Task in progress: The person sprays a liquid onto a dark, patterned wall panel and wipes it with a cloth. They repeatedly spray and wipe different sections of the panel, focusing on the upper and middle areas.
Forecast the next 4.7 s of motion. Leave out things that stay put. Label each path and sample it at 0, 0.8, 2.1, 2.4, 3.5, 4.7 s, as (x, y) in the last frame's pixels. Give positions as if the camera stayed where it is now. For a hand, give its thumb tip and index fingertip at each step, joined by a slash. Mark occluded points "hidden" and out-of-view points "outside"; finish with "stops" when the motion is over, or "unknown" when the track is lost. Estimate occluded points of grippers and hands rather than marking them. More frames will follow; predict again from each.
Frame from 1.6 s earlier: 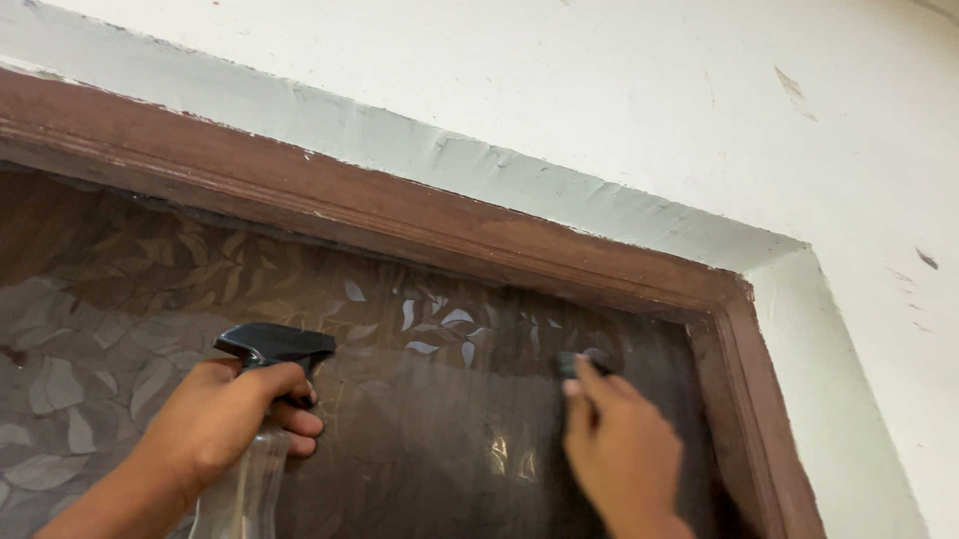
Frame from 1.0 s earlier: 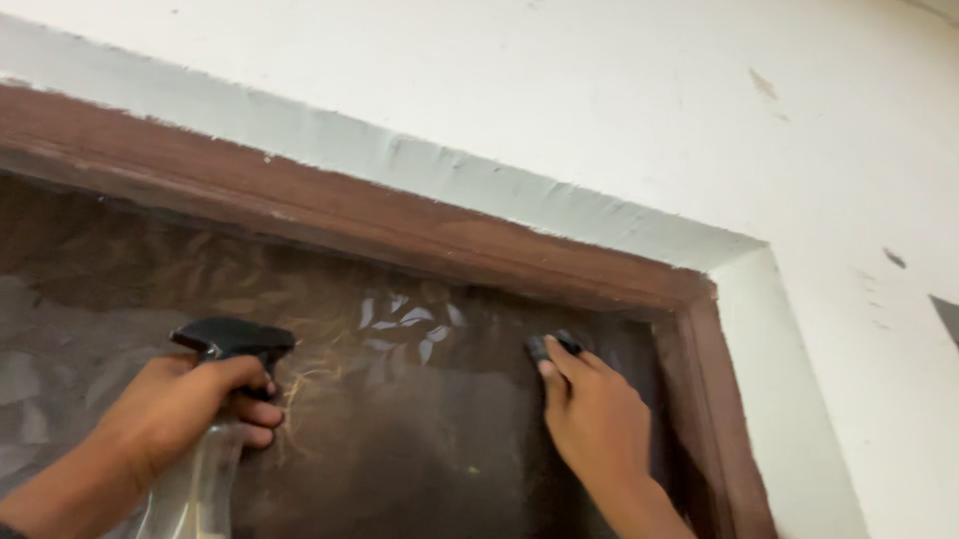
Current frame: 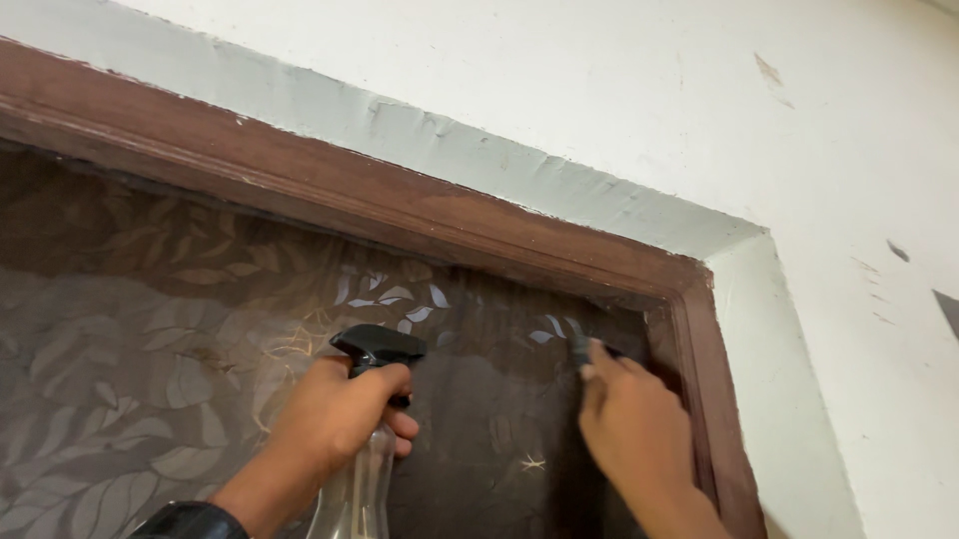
clear spray bottle with black trigger: (361, 457) (364, 459) (375, 453) (383, 455) (388, 460) (394, 461)
small dark wiping cloth: (593, 353) (632, 326) (599, 344) (637, 376) (583, 367) (642, 430)
left hand: (402, 366)/(399, 388) (405, 373)/(402, 391) (419, 372)/(411, 388) (422, 372)/(416, 387) (421, 374)/(420, 381) (423, 374)/(424, 382)
right hand: (594, 372)/(595, 345) (650, 364)/(636, 316) (601, 373)/(601, 333) (633, 392)/(637, 361) (586, 396)/(591, 358) (631, 449)/(642, 412)

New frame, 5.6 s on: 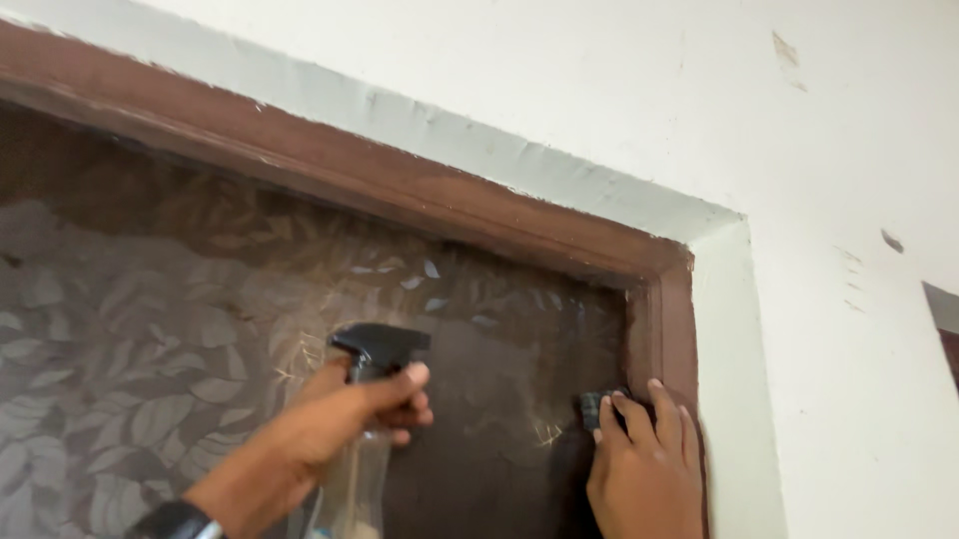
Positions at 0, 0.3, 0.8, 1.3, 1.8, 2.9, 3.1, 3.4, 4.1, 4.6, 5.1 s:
clear spray bottle with black trigger: (357, 457) (348, 506) (317, 504) (289, 497) (275, 493) (274, 486) (271, 488) (277, 483) (274, 487) stops
small dark wiping cloth: (602, 410) (610, 418) (572, 386) (509, 352) (470, 362) (490, 369) (490, 335) (562, 375) (490, 359) (453, 360) (419, 356)
left hand: (423, 358)/(411, 374) (418, 388)/(390, 413) (356, 433)/(361, 417) (327, 422)/(339, 413) (320, 415)/(327, 410) (318, 418)/(324, 417) (317, 415)/(323, 415) (319, 415)/(325, 416) (317, 411)/(324, 411) stops
right hand: (603, 433)/(608, 397) (611, 443)/(614, 405) (571, 409)/(571, 382) (517, 377)/(509, 345) (488, 382)/(469, 357) (497, 390)/(481, 364) (498, 366)/(482, 345) (567, 407)/(552, 379) (450, 412)/(496, 361) (420, 425)/(453, 365) (408, 420)/(421, 363)

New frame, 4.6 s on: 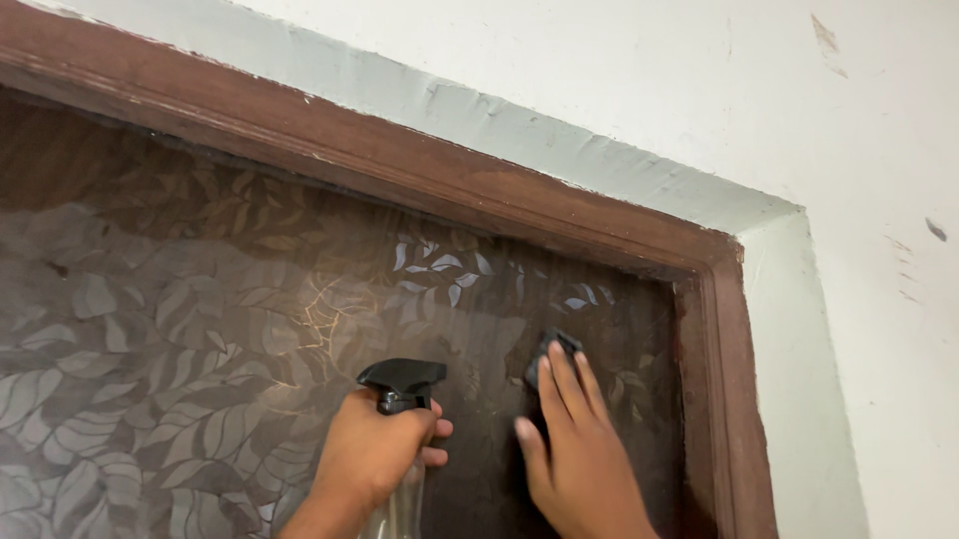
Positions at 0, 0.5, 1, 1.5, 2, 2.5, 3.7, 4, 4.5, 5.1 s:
clear spray bottle with black trigger: (394, 482) (390, 483) (388, 489) (379, 487) (328, 472) (296, 467) (283, 463) stops
small dark wiping cloth: (553, 359) (521, 356) (519, 365) (509, 364) (509, 366) (506, 364) (425, 318) (476, 327) (458, 330) (389, 355)
left hand: (428, 407)/(428, 411) (425, 407)/(425, 412) (423, 411)/(422, 414) (416, 403)/(417, 406) (368, 393)/(371, 388) (333, 394)/(342, 389) (328, 386)/(332, 384) (329, 387)/(335, 380) (330, 384)/(335, 381) (336, 391)/(346, 382)
right hand: (528, 423)/(551, 364) (516, 418)/(522, 363) (523, 432)/(516, 364) (517, 435)/(507, 363) (512, 443)/(504, 361) (495, 434)/(496, 352) (423, 400)/(428, 322) (465, 399)/(469, 320) (452, 410)/(449, 324) (409, 410)/(438, 309)

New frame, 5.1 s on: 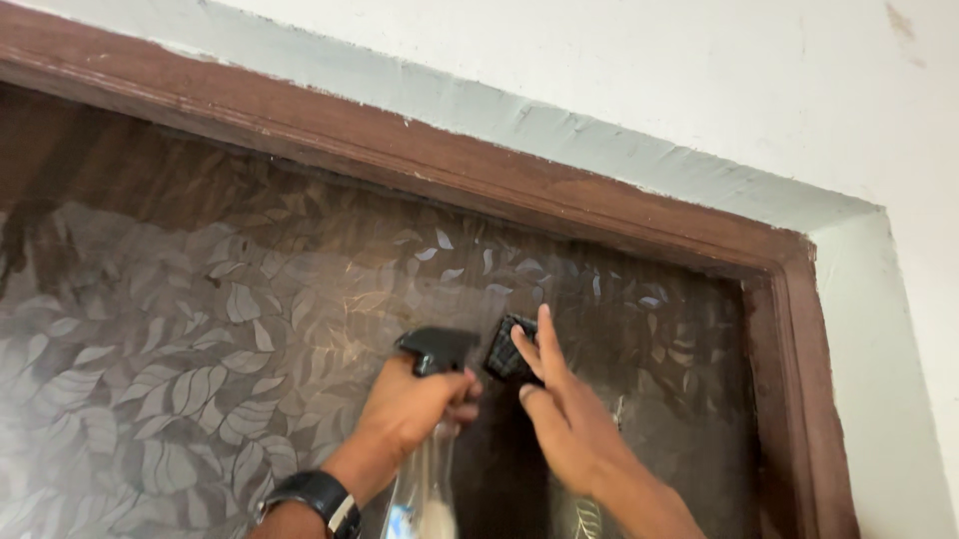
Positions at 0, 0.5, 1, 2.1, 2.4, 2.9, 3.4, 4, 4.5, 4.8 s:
clear spray bottle with black trigger: (429, 446) (508, 455) (582, 478) (629, 431) (629, 429) (630, 434) (629, 434) (626, 438) stops
small dark wiping cloth: (511, 349) (524, 346) (536, 344) (507, 301) (540, 323) (520, 310) (457, 277) (437, 318) (444, 328) (412, 291)
left hand: (467, 381)/(469, 373) (528, 346)/(508, 344) (609, 377)/(519, 333) (497, 340)/(507, 298) (516, 358)/(536, 322) (495, 335)/(516, 308) (442, 300)/(457, 276) (424, 336)/(441, 311) (421, 354)/(445, 325) (402, 315)/(418, 290)
right hand: (534, 397)/(551, 307) (538, 362)/(550, 311) (592, 388)/(596, 373) (626, 389)/(601, 377) (625, 385)/(602, 374) (629, 386)/(599, 375) (627, 380)/(602, 369) (622, 383)/(597, 373) stops

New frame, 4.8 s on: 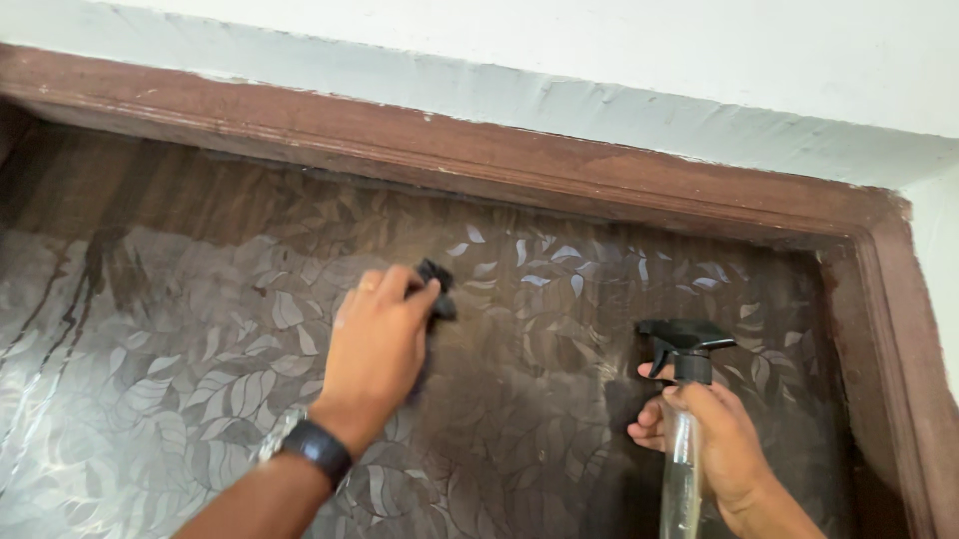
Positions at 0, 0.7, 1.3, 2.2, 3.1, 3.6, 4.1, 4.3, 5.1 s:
clear spray bottle with black trigger: (685, 446) (692, 451) (558, 441) (516, 457) (531, 451) (531, 450) (523, 454) stops
small dark wiping cloth: (433, 290) (480, 326) (397, 270) (383, 287) (394, 300) (358, 277) (352, 264) (310, 291) (312, 252)
left hand: (424, 315)/(439, 289) (449, 361)/(475, 324) (387, 300)/(404, 272) (362, 316)/(381, 282) (369, 323)/(390, 296) (334, 306)/(357, 277) (338, 291)/(354, 268) (300, 316)/(320, 287) (304, 277)/(318, 255)
right hand: (676, 388)/(643, 373) (684, 386)/(655, 380) (557, 389)/(545, 367) (516, 407)/(505, 385) stops

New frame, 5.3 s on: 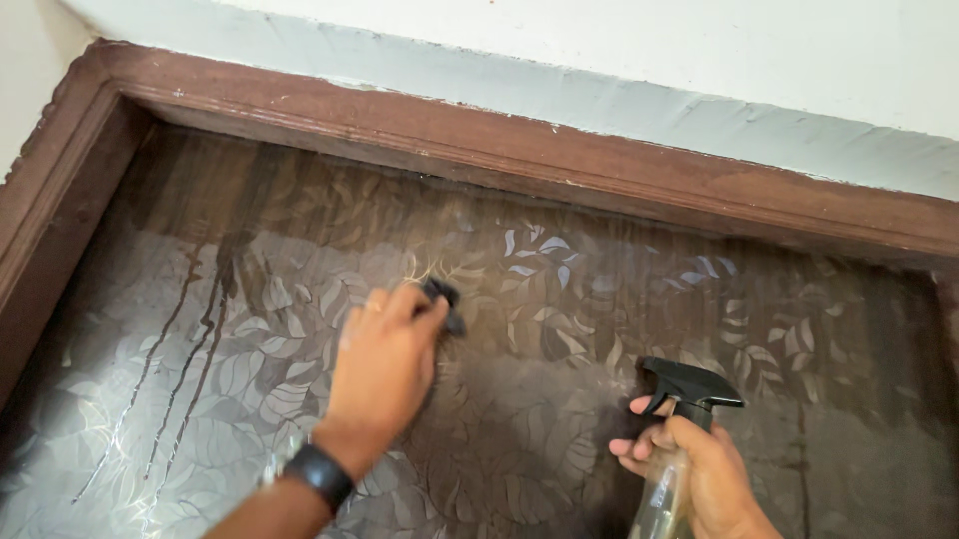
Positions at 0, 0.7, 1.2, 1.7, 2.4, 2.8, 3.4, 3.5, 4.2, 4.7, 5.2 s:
clear spray bottle with black trigger: (670, 476) (671, 472) (675, 471) (677, 467) (670, 472) (641, 469) (428, 466) (442, 455) (492, 451) (481, 451) (490, 444)
small dark wiping cloth: (441, 305) (461, 290) (472, 292) (460, 304) (373, 260) (384, 324) (330, 363) (329, 362) (303, 263) (250, 235) (249, 232)
left hand: (433, 333)/(446, 306) (447, 314)/(460, 290) (455, 312)/(472, 287) (440, 329)/(458, 305) (367, 281)/(380, 259) (371, 355)/(387, 320) (307, 415)/(333, 359) (307, 416)/(334, 360) (292, 299)/(310, 268) (240, 266)/(261, 235) (235, 262)/(257, 235)
right hand: (663, 430)/(639, 409) (664, 429)/(642, 409) (664, 427)/(642, 407) (667, 426)/(645, 406) (666, 429)/(642, 410) (626, 391)/(606, 387) (410, 358)/(416, 392) (426, 356)/(428, 383) (495, 373)/(478, 385) (484, 381)/(466, 390) (493, 382)/(471, 389)

